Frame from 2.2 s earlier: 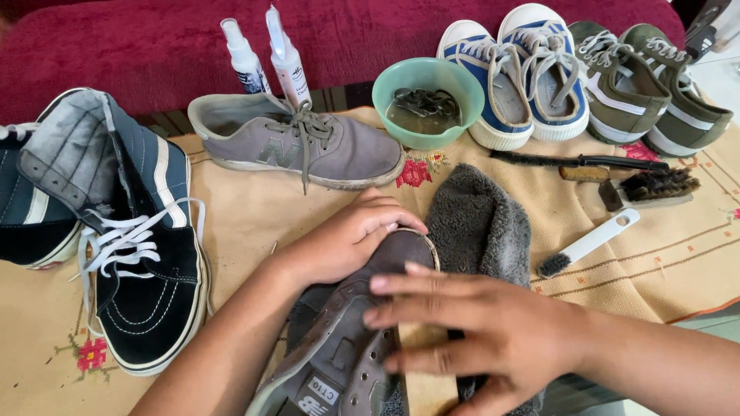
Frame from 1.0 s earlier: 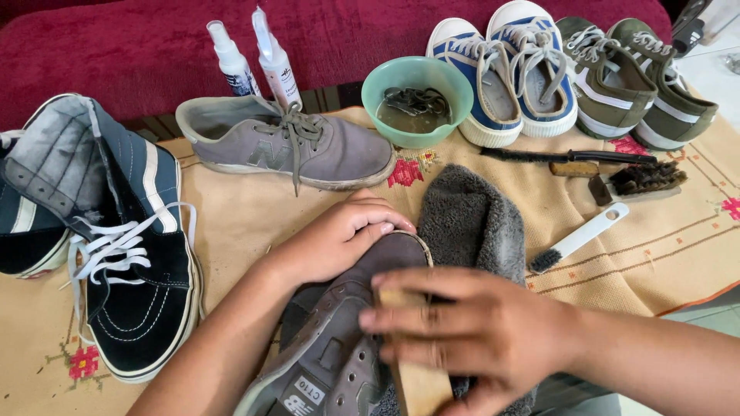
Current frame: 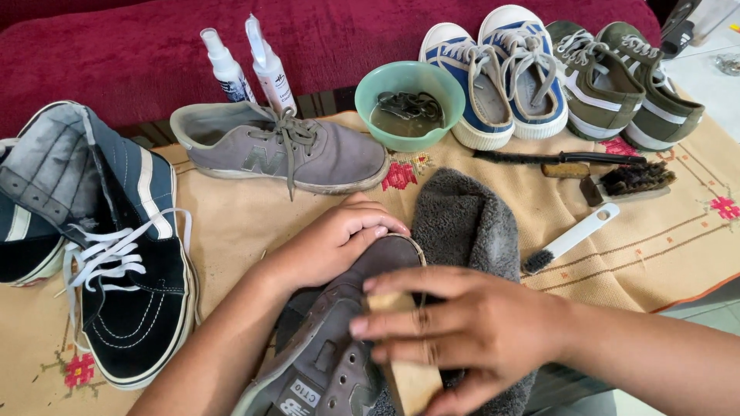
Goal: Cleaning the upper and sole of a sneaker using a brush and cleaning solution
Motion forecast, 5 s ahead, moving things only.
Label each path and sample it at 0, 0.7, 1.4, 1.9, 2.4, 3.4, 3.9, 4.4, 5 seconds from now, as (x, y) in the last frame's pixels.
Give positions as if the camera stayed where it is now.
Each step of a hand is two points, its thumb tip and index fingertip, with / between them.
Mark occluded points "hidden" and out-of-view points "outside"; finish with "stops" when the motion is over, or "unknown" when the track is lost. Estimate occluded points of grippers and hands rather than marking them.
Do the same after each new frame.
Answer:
wooden shoe brush: (408, 352) (402, 301) (410, 254) (416, 261) (414, 293) (418, 257) (413, 277) (405, 342) (413, 276)
grey sneaker without laces: (327, 347) (329, 345) (336, 336) (337, 338) (336, 342) (339, 336) (334, 340) (329, 342) (339, 335)
left hand: (387, 227)/(406, 235) (381, 230)/(402, 228) (385, 226)/(397, 231) (382, 227)/(395, 227) (382, 225)/(400, 229) (382, 225)/(397, 227) stops
right hand: outside/(372, 352) (406, 372)/(371, 283) (405, 305)/(382, 235) (407, 316)/(388, 243) (415, 359)/(378, 279) (407, 313)/(393, 226) (413, 336)/(384, 252) outside/(371, 343) (405, 323)/(380, 257)

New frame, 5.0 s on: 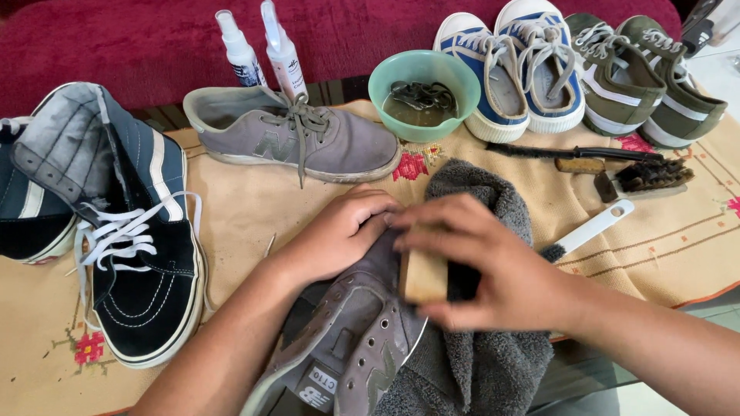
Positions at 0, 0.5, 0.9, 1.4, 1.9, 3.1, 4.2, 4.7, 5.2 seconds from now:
wooden shoe brush: (425, 266) (430, 245) (429, 252) (428, 289) (423, 324) (420, 330) (429, 334) (421, 366) (428, 343)
right hand: (416, 312)/(393, 246) (419, 292)/(402, 217) (418, 302)/(404, 221) (430, 367)/(397, 272) (440, 406)/(389, 312) (441, 410)/(395, 340) (437, 414)/(394, 318) outside/(390, 361) outside/(403, 338)

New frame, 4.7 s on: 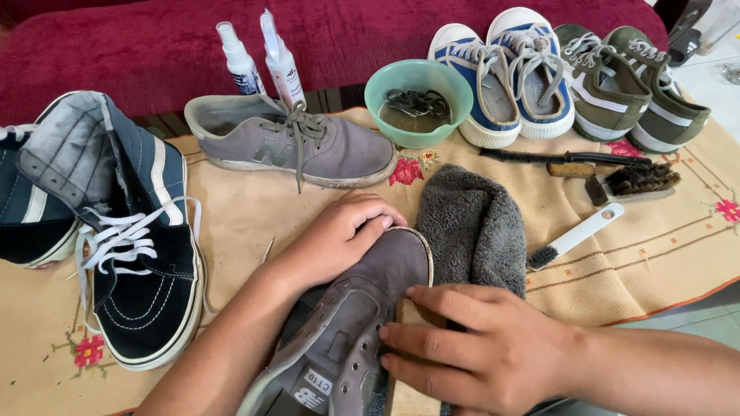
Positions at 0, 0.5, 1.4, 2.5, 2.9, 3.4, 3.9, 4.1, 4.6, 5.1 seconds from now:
wooden shoe brush: (416, 364) (424, 342) (418, 370) (430, 256) (420, 262) (421, 259) (421, 291) (420, 309) (422, 254) (425, 263)
right hand: outside/(386, 360) outside/(399, 338) outside/(405, 375) (412, 319)/(416, 239) (416, 323)/(405, 225) (411, 314)/(405, 234) (420, 362)/(406, 273) (420, 375)/(401, 290) (413, 309)/(414, 241) (414, 321)/(417, 241)

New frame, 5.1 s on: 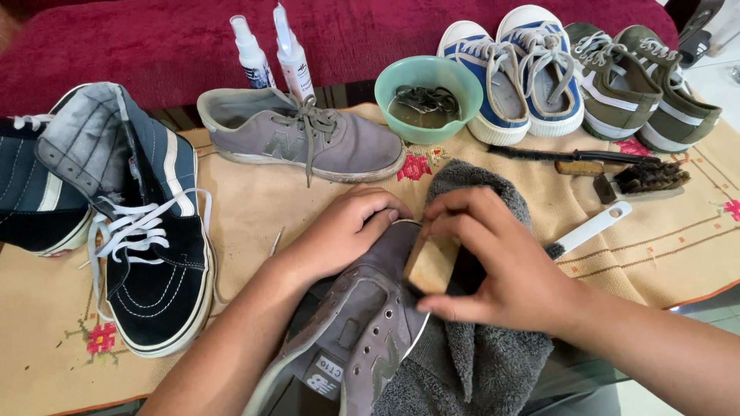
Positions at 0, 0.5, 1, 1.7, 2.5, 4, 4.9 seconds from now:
wooden shoe brush: (434, 257) (434, 283) (430, 342) (435, 237) (448, 118) (438, 79) (446, 78)
right hand: (422, 313)/(426, 235) (428, 351)/(418, 262) (440, 415)/(404, 332) (419, 281)/(424, 219) (426, 146)/(442, 95) (417, 96)/(441, 51) (427, 100)/(451, 47)

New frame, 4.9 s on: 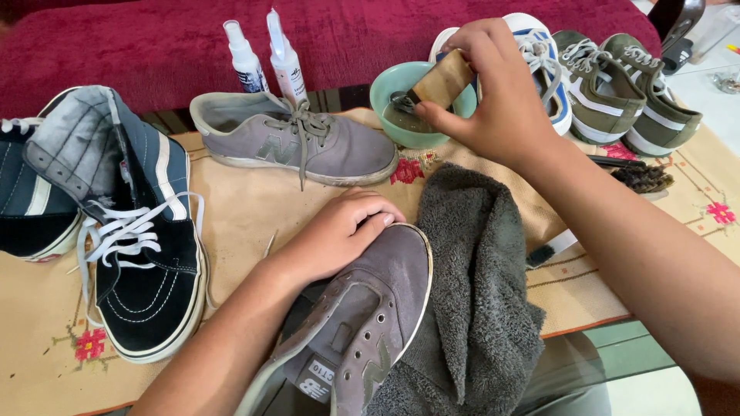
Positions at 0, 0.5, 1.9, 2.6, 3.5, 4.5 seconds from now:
wooden shoe brush: (441, 83) (420, 295) (416, 300) (418, 245) (418, 302) (421, 287)
right hand: (421, 104)/(445, 53) (435, 355)/(406, 287) (427, 363)/(393, 288) (415, 296)/(398, 236) (434, 367)/(395, 300) (431, 349)/(396, 287)

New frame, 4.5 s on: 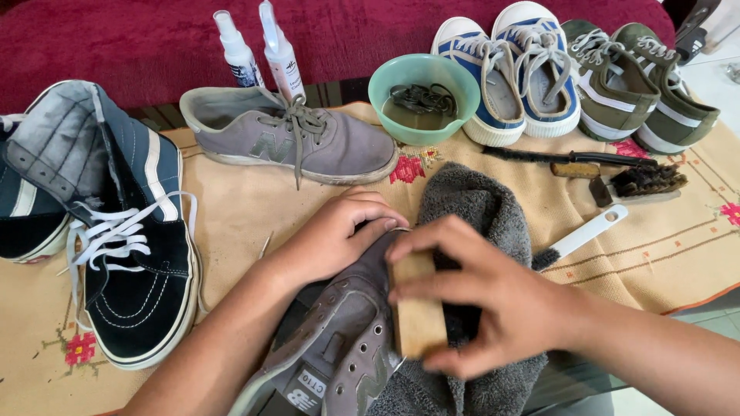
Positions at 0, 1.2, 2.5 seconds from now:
wooden shoe brush: (417, 300) (416, 264) (423, 367)
right hand: (427, 366)/(391, 300) (415, 322)/(392, 251) outside/(395, 372)

